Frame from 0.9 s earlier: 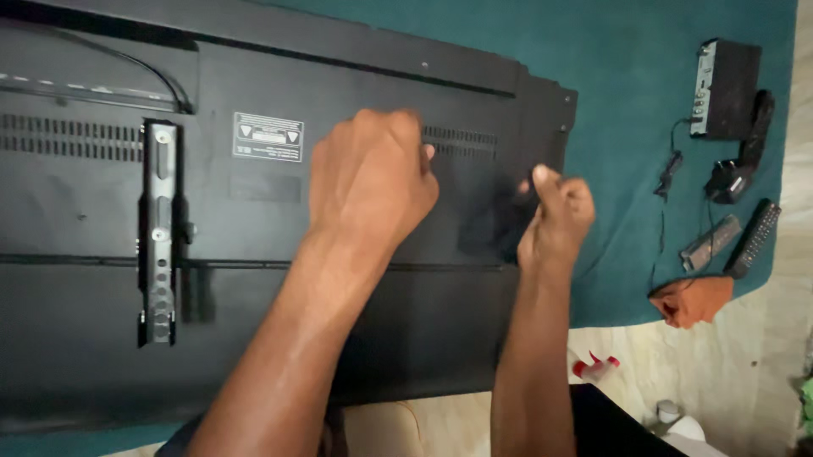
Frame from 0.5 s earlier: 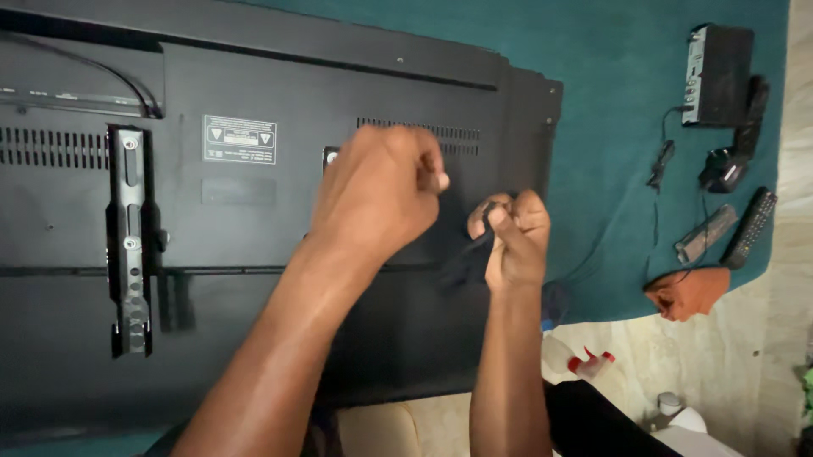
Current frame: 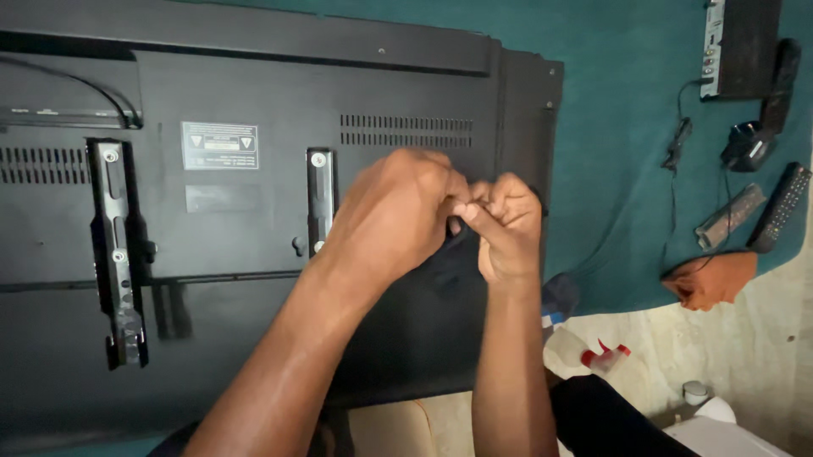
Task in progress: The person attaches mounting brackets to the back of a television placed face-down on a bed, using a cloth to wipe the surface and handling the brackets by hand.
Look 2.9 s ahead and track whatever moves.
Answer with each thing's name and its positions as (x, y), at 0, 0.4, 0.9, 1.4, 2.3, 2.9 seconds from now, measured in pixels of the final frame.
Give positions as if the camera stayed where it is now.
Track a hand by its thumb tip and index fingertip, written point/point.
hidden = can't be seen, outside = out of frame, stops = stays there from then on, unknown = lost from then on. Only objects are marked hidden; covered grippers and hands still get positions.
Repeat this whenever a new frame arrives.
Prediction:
dark navy cloth: (455, 259) (456, 241) (478, 219) (470, 215) (475, 216) (471, 222)
left hand: (451, 204)/(463, 195) (438, 184)/(429, 168) (369, 163)/(344, 147) (372, 159)/(348, 148) (332, 176)/(309, 162) (346, 199)/(338, 193)
right hand: (466, 208)/(493, 212) (457, 189)/(460, 179) (488, 141)/(490, 138) (483, 135)/(480, 122) (490, 143)/(495, 135) (482, 144)/(490, 139)

